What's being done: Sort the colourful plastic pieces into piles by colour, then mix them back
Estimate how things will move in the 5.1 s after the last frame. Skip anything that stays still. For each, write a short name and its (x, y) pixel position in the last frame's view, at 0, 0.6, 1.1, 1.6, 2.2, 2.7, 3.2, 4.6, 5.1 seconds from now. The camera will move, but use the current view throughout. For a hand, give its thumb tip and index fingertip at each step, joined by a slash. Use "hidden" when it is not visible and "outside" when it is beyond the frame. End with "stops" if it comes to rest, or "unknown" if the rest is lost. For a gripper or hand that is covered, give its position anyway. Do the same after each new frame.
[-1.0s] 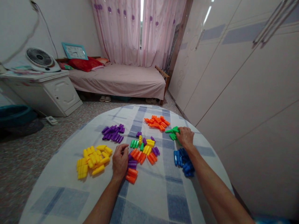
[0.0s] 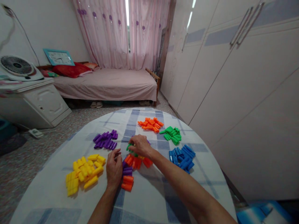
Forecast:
green plastic piece: (130, 148) (176, 131) hidden hidden hidden hidden hidden hidden hidden
yellow plastic piece: hidden (130, 145) (130, 145) (130, 145) (131, 145) (99, 179) (93, 185) hidden hidden
left hand: (120, 155)/(120, 150) (122, 155)/(123, 151) (123, 156)/(126, 154) (127, 157)/(128, 151) (133, 146)/(130, 143) (99, 183)/(98, 172) (93, 192)/(93, 180) (140, 154)/(138, 149) (148, 150)/(149, 144)
right hand: (131, 146)/(130, 144) (178, 131)/(177, 130) (153, 159)/(149, 155) (155, 160)/(152, 154) stops

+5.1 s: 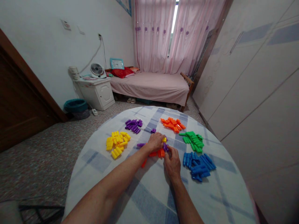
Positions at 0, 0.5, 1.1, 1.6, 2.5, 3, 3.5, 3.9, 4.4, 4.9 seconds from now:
yellow plastic piece: (164, 140) (158, 134) (109, 144) hidden hidden hidden hidden hidden hidden hidden
orange plastic piece: (161, 153) (161, 153) (161, 153) (161, 153) (162, 157) (176, 126) (174, 125) hidden hidden hidden
orange plastic piece: (154, 154) (154, 154) (154, 154) (154, 154) (154, 154) (154, 154) (154, 154) (151, 151) (154, 155) (180, 122)
left hand: (163, 143)/(165, 139) (159, 138)/(158, 134) (114, 145)/(112, 139) (124, 143)/(124, 136) (144, 140)/(147, 139) stops
right hand: (167, 153)/(166, 146) (167, 153)/(166, 146) (167, 153)/(166, 147) (165, 153)/(165, 147) (162, 158)/(162, 152) (174, 128)/(176, 125) (173, 127)/(174, 123) (152, 153)/(151, 145) (154, 158)/(152, 151) (178, 123)/(181, 121)

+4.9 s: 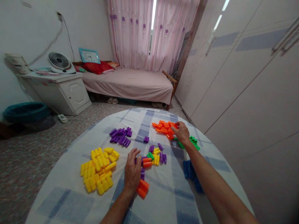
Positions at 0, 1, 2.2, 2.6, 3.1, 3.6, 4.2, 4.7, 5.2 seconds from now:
orange plastic piece: (147, 162) (147, 163) (164, 131) hidden hidden hidden hidden hidden hidden
small green plastic piece: (150, 156) (150, 156) (150, 156) (150, 158) (151, 160) (190, 136) hidden hidden hidden
orange plastic piece: (143, 189) (143, 189) (143, 189) (143, 189) (143, 189) (143, 189) (143, 189) (145, 185) (168, 127)
right hand: (173, 127)/(175, 125) (149, 167)/(146, 159) (164, 134)/(164, 131) (152, 164)/(148, 154) (151, 161)/(150, 158) (188, 136)/(189, 134) (163, 166)/(160, 159) (145, 190)/(144, 181) (167, 129)/(168, 124)

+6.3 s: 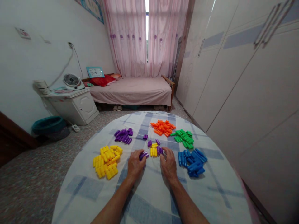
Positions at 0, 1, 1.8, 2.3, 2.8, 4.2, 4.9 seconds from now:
purple plastic piece: (143, 156) (125, 133) hidden hidden hidden hidden hidden
small purple plastic piece: (145, 137) (145, 137) (146, 137) (134, 131) hidden hidden hidden
small purple plastic piece: (149, 143) (149, 143) (149, 143) (149, 143) (149, 143) (133, 131) hidden
left hand: (144, 157)/(144, 151) (127, 135)/(128, 133) (146, 140)/(147, 138) (135, 136)/(137, 133) (145, 143)/(147, 138) (134, 133)/(137, 131) (156, 144)/(159, 144)

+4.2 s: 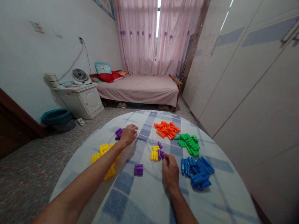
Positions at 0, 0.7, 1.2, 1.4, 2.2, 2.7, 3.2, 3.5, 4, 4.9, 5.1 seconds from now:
single purple plastic peg: (160, 145) (160, 146) (152, 140) (137, 131) hidden hidden hidden hidden hidden hidden hidden
purple plastic piece: (161, 155) (161, 155) (161, 155) (161, 155) (162, 155) (149, 141) (135, 132) hidden hidden hidden hidden
purple plastic piece: (138, 170) (138, 170) (138, 170) (138, 170) (138, 170) (138, 170) (138, 170) (138, 170) (136, 155) (136, 135) (136, 135)
left hand: (136, 132)/(138, 131) (158, 146)/(161, 146) (151, 142)/(152, 141) (138, 133)/(139, 133) (159, 157)/(161, 151) (149, 145)/(151, 141) (136, 136)/(137, 131) (142, 150)/(144, 144) (136, 158)/(141, 150) (146, 149)/(151, 145) (152, 153)/(158, 150)

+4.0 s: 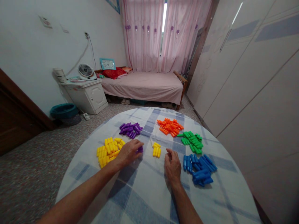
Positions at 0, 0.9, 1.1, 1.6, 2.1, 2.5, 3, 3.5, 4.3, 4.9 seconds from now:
purple plastic piece: (140, 149) (140, 130) stops
small yellow plastic piece: (157, 146) (157, 146) (157, 147) (140, 143) (122, 144) (122, 143) (122, 143) hidden hidden hidden
yellow plastic piece: (156, 152) (156, 152) (156, 152) (156, 152) (156, 152) (159, 154) (140, 150) (135, 152) (126, 156) (126, 156)
left hand: (139, 153)/(144, 146) (149, 145)/(154, 141) (155, 148)/(160, 146) (138, 146)/(142, 140) (123, 145)/(126, 142) (160, 159)/(162, 150) (141, 154)/(145, 146) (133, 163)/(137, 157) (143, 174)/(145, 163) (140, 172)/(144, 166)
right hand: (168, 155)/(166, 150) (167, 156)/(166, 150) (167, 156)/(166, 150) (168, 156)/(166, 150) (167, 156)/(166, 150) (167, 155)/(166, 150) (167, 156)/(166, 150) (168, 156)/(166, 150) (162, 179)/(161, 167) (169, 183)/(165, 174)

